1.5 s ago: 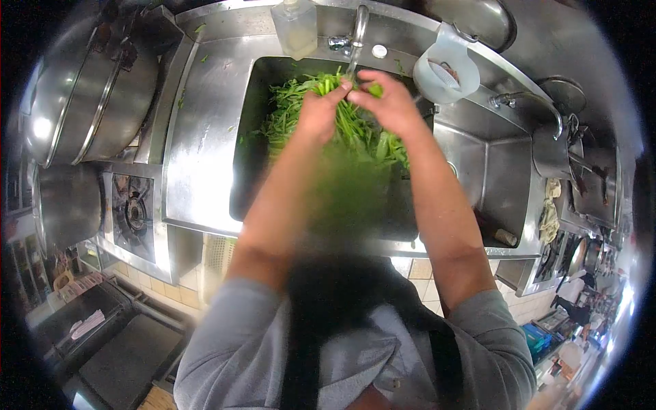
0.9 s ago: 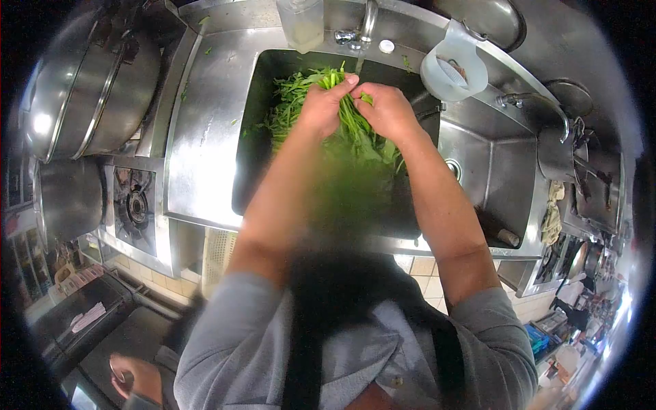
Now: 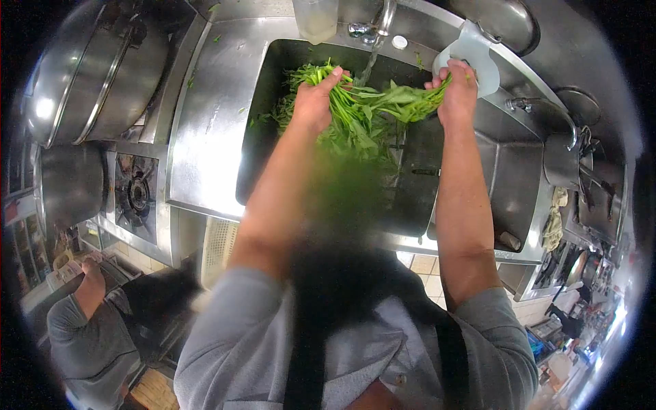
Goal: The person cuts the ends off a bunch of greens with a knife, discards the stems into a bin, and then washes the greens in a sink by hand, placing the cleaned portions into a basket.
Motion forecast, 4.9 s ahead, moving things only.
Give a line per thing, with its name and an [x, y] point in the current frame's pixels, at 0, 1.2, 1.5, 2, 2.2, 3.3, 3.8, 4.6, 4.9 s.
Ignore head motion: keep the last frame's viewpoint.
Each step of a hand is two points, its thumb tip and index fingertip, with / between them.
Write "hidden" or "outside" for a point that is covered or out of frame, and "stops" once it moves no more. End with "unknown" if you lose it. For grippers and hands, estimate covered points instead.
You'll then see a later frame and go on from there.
bunch of leafy greens: [367, 106] [357, 111] [360, 114] [367, 107] [358, 110] [376, 102] [373, 90] [365, 125] [369, 121]
left hand: [341, 68]/[343, 72] [356, 77]/[354, 71] [362, 79]/[360, 71] [340, 73]/[335, 69] [346, 74]/[342, 69] [353, 96]/[348, 89] [345, 78]/[339, 80] [360, 74]/[356, 75] [366, 75]/[362, 73]
right hand: [444, 59]/[438, 58] [397, 69]/[397, 66] [372, 84]/[374, 80] [437, 60]/[431, 58] [420, 60]/[419, 59] [404, 48]/[395, 51] [426, 41]/[422, 40] [370, 89]/[371, 85] [376, 88]/[376, 85]

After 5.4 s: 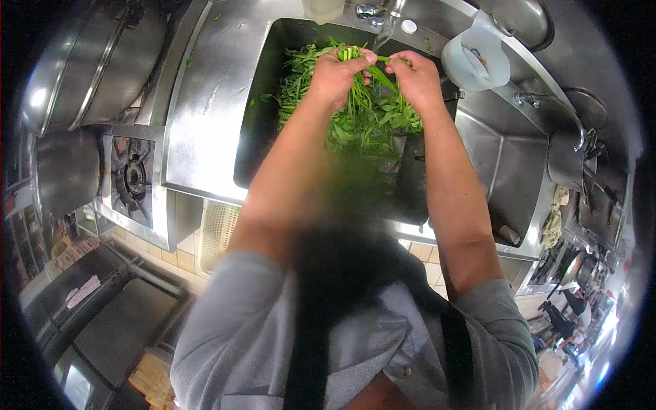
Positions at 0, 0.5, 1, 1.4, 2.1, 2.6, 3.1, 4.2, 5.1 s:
bunch of leafy greens: [374, 105] [375, 100] [377, 109] [381, 91] [383, 104] [424, 114] [436, 127] [377, 85] [372, 68]
left hand: [374, 56]/[371, 53] [344, 42]/[340, 48] [358, 52]/[362, 53] [331, 46]/[332, 46] [373, 50]/[367, 44] [406, 66]/[403, 49] [361, 50]/[358, 41] [348, 67]/[344, 65] [328, 62]/[330, 65]
right hand: [392, 60]/[390, 57] [423, 46]/[423, 48] [379, 60]/[379, 57] [423, 35]/[420, 34] [376, 85]/[385, 81] [415, 98]/[417, 98] [425, 111]/[427, 108] [384, 28]/[388, 33] [401, 14]/[398, 15]

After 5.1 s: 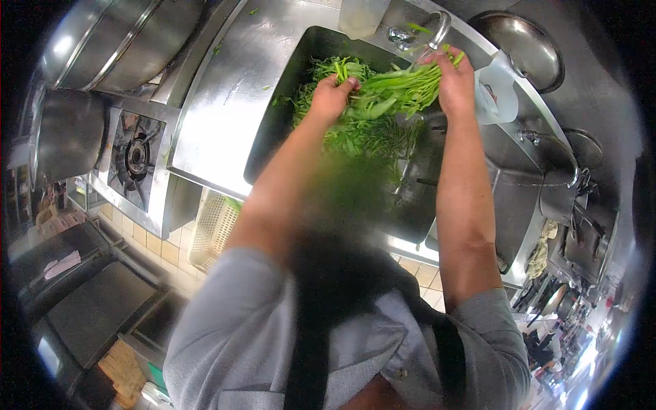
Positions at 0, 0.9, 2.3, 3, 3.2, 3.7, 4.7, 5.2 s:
bunch of leafy greens: [398, 90] [411, 91] [455, 95] [327, 161] [220, 228] [251, 209] hidden hidden
left hand: [358, 77]/[358, 80] [370, 87]/[366, 82] [364, 128]/[350, 112] [329, 180]/[318, 159] [231, 217]/[218, 201] [249, 201]/[242, 206] [267, 107]/[229, 87] [265, 108]/[229, 88]
right hand: [434, 45]/[430, 46] [451, 50]/[446, 53] [479, 68]/[477, 69] [419, 97]/[408, 97] [417, 112]/[410, 112] [401, 114]/[398, 114] [306, 129]/[311, 108] [320, 118]/[320, 103]

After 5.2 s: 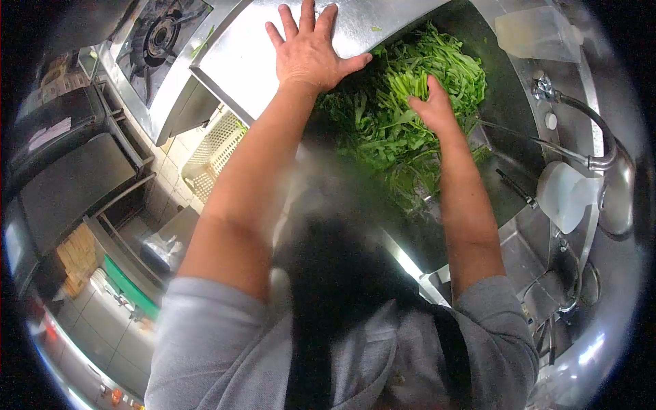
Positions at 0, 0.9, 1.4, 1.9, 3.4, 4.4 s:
bunch of leafy greens: [404, 108] [411, 111] [420, 118] [425, 119] [507, 141] [516, 178]
left hand: [364, 54]/[329, 2] [366, 56]/[330, 4] [399, 91]/[410, 62] [409, 101]/[423, 64] [393, 101]/[403, 84] [541, 176]/[538, 153]
right hand: [409, 95]/[417, 78] [418, 83]/[427, 77] [426, 95]/[431, 83] [425, 96]/[432, 85] [536, 121]/[538, 119] [511, 189]/[532, 168]

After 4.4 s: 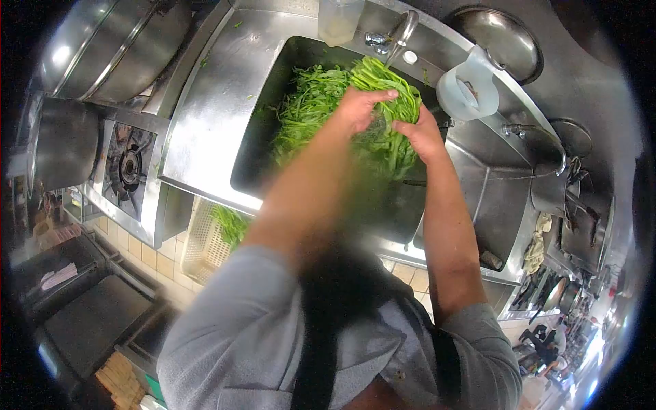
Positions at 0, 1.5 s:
bunch of leafy greens: [390, 111] [418, 116]
left hand: [395, 90]/[391, 81] [384, 74]/[375, 66]
right hand: [394, 120]/[402, 96] [432, 133]/[431, 111]

